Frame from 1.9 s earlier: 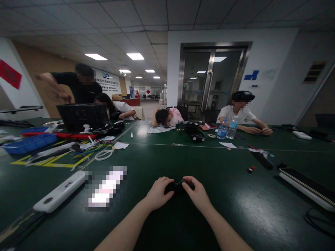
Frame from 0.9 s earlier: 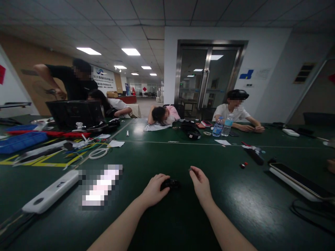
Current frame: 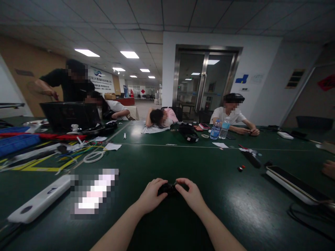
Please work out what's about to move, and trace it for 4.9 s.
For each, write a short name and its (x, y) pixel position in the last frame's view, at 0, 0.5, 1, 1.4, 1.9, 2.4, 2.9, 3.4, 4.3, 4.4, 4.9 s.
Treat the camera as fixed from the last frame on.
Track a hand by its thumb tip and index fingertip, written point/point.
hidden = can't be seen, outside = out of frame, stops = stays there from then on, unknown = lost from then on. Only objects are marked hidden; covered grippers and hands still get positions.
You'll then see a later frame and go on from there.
right hand: (177, 185)/(176, 181) (172, 194)/(169, 188) stops

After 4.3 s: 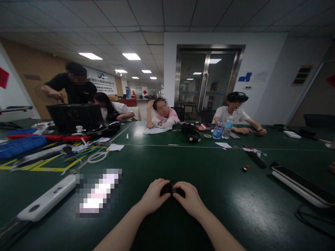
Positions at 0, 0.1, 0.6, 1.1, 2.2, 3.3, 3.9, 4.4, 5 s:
small USB receiver: hidden hidden hidden (179, 182) (186, 176) (186, 176) hidden hidden hidden
right hand: (175, 194)/(173, 189) (175, 194)/(173, 189) (175, 193)/(173, 189) (180, 187)/(177, 182) (188, 179)/(186, 173) (187, 179)/(186, 173) (175, 194)/(172, 187) stops

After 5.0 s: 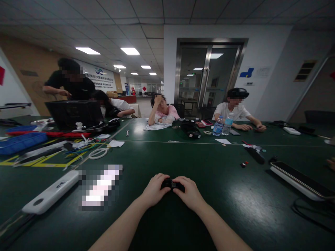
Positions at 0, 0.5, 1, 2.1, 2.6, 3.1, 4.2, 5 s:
small USB receiver: hidden hidden hidden (184, 172) (192, 168) (191, 168) hidden hidden
right hand: (176, 189)/(172, 181) (175, 188)/(171, 182) (174, 189)/(172, 184) (186, 176)/(183, 170) (194, 171)/(193, 166) (193, 171)/(193, 166) (175, 189)/(172, 182) (175, 188)/(172, 182)

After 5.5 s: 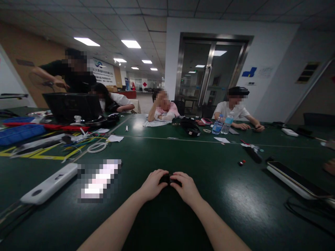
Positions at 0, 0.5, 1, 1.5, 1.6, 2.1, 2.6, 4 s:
right hand: (173, 183)/(170, 178) (173, 185)/(169, 178) (175, 184)/(172, 173) (177, 184)/(173, 174) (178, 184)/(174, 173) (172, 185)/(170, 178) (174, 181)/(172, 177) (184, 172)/(183, 165)

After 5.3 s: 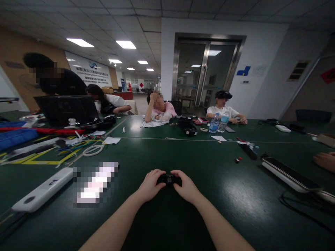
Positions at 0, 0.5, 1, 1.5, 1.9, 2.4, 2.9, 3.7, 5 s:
small USB receiver: hidden hidden hidden hidden (173, 174) (181, 168) (181, 167) hidden hidden
right hand: (175, 185)/(170, 173) (179, 182)/(173, 171) (170, 184)/(168, 177) (171, 183)/(169, 179) (175, 177)/(173, 172) (182, 171)/(180, 165) (182, 169)/(182, 164) (169, 184)/(168, 179) (180, 176)/(174, 171)

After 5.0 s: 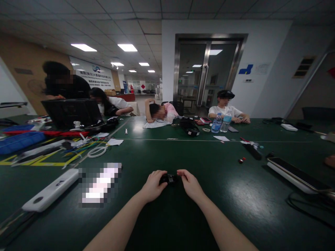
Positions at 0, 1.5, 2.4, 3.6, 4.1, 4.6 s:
small USB receiver: hidden hidden (177, 171) (185, 166) (181, 170) hidden
right hand: (182, 176)/(177, 172) (173, 187)/(170, 182) (178, 175)/(177, 170) (186, 168)/(186, 164) (181, 172)/(181, 167) (172, 183)/(171, 178)

